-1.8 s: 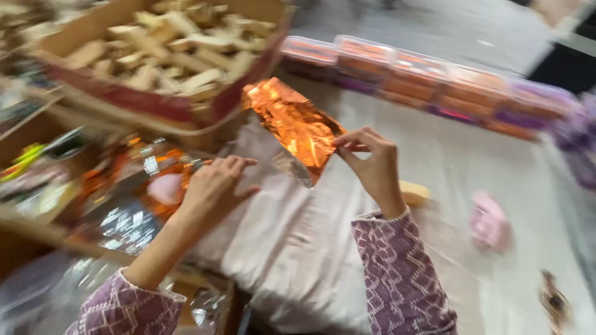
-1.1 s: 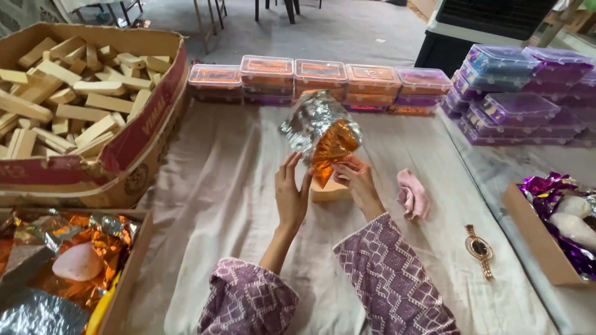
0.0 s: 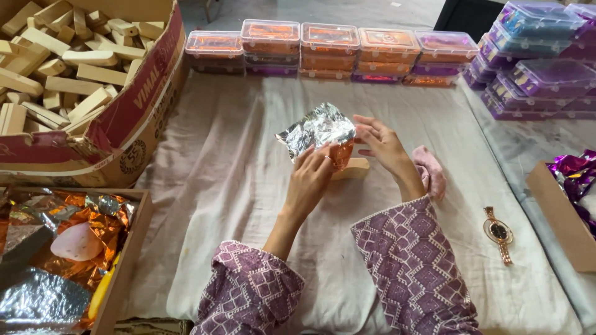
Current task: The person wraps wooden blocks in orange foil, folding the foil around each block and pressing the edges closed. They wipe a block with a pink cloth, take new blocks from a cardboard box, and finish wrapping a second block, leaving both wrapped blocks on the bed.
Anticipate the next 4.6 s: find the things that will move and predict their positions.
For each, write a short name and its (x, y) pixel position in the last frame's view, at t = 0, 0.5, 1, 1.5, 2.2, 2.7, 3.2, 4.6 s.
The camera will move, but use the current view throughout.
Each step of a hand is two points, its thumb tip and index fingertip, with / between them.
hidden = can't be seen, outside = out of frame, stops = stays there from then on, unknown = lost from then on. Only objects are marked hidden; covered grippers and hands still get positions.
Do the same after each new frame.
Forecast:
orange and silver foil sheet: (319, 133) (336, 144) (341, 144) (336, 133) (341, 142) (342, 144) (343, 162) (341, 159)
small stack of wooden blocks: (350, 168) (350, 168) (350, 168) (350, 168) (344, 172) (388, 167) (391, 148) (343, 188)
left hand: (330, 168)/(331, 160) (349, 183)/(346, 170) (350, 180)/(352, 154) (321, 161)/(321, 149) (331, 168)/(334, 155) (334, 178)/(341, 164) (361, 207)/(348, 201) (335, 193)/(335, 166)
right hand: (360, 129)/(356, 117) (370, 138)/(364, 128) (373, 132)/(373, 118) (360, 164)/(358, 151) (349, 181)/(347, 162) (386, 174)/(388, 150) (389, 160)/(396, 134) (347, 195)/(343, 173)

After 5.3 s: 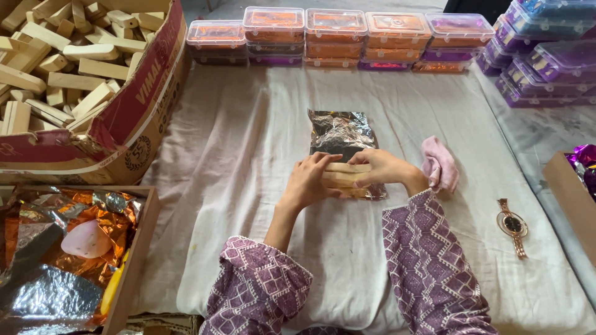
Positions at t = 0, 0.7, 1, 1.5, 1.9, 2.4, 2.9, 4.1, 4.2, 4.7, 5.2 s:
small stack of wooden blocks: (346, 178) (345, 175) (345, 175) (348, 172) (350, 167) (349, 170) (346, 169) (341, 160) (341, 159) hidden hidden
left hand: (342, 195)/(340, 155) (332, 183)/(333, 148) (333, 182)/(331, 147) (346, 198)/(350, 155) (346, 201)/(345, 169) (341, 187)/(342, 182) (345, 183)/(340, 161) (332, 167)/(333, 159) (331, 166)/(332, 159) (331, 160)/(324, 162) (330, 158)/(318, 142)
right hand: (356, 186)/(350, 165) (359, 183)/(350, 160) (359, 182)/(350, 160) (354, 178)/(353, 155) (354, 177)/(347, 153) (348, 174)/(347, 155) (356, 180)/(346, 156) (354, 168)/(347, 156) (353, 168)/(347, 156) (354, 167)/(355, 162) (353, 162)/(360, 163)

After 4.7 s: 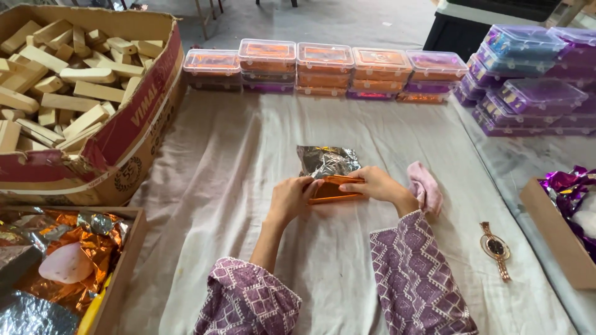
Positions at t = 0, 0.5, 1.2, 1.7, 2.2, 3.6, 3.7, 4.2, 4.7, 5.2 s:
orange and silver foil sheet: (331, 173) (333, 173) (333, 170) (333, 174) (332, 172) (328, 181) (328, 181) (325, 186) (327, 184) (331, 185)
left hand: (320, 182)/(314, 183) (319, 180)/(308, 164) (330, 190)/(326, 181) (331, 190)/(329, 181) (331, 189)/(328, 180) (327, 204)/(326, 181) (328, 204)/(324, 182) (309, 192)/(292, 178) (307, 175)/(289, 161) (325, 180)/(310, 172)
right hand: (343, 188)/(344, 184) (341, 184)/(348, 184) (342, 182)/(346, 185) (346, 176)/(343, 163) (341, 200)/(338, 179) (344, 199)/(335, 181) (344, 199)/(335, 182) (343, 202)/(334, 182) (344, 198)/(336, 180) (342, 204)/(337, 182)

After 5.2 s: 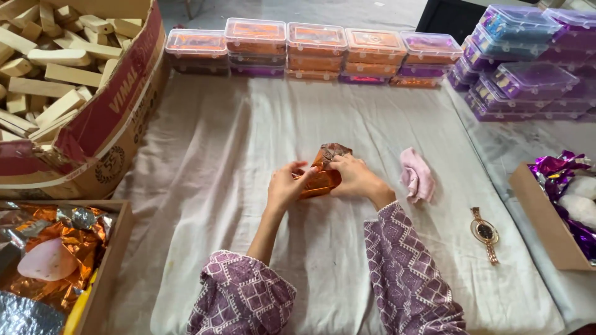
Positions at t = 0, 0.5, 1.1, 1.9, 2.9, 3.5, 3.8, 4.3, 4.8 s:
left hand: (316, 169)/(301, 161) (308, 163)/(300, 168) (313, 169)/(278, 147) (312, 165)/(297, 142) (311, 162)/(304, 144) (314, 164)/(307, 145) (311, 163)/(309, 148) (308, 165)/(314, 161) (320, 179)/(316, 168)
right hand: (333, 193)/(329, 171) (334, 193)/(327, 171) (335, 189)/(328, 165) (337, 186)/(331, 148) (328, 167)/(332, 163) (337, 158)/(337, 132) (333, 162)/(328, 151) (337, 179)/(332, 165) (337, 174)/(331, 165)

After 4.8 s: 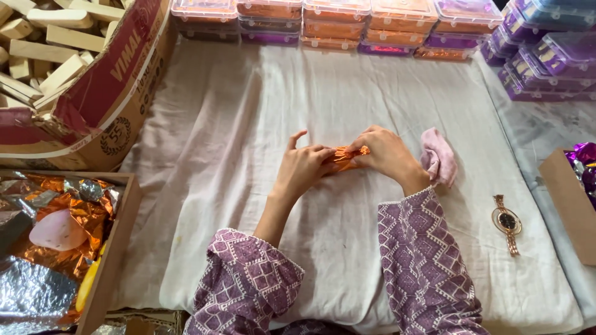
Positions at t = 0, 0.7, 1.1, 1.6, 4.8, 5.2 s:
orange and silver foil sheet: (343, 158) (340, 156) (339, 154) (338, 146) (256, 123) (259, 122)
left hand: (336, 165)/(333, 153) (326, 150)/(327, 148) (328, 151)/(326, 147) (329, 157)/(330, 136) (250, 123)/(246, 117) (255, 123)/(251, 117)
right hand: (355, 160)/(350, 150) (348, 164)/(348, 145) (352, 157)/(347, 144) (348, 150)/(343, 132) outside/(302, 312) (357, 178)/(359, 146)

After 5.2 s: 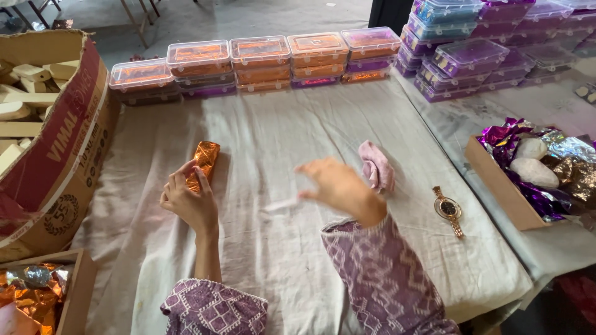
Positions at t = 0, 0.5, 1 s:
pink cloth: (376, 167) (352, 155) (325, 142)
right hand: (300, 197)/(297, 168) (372, 166)/(369, 149) (325, 150)/(319, 129)

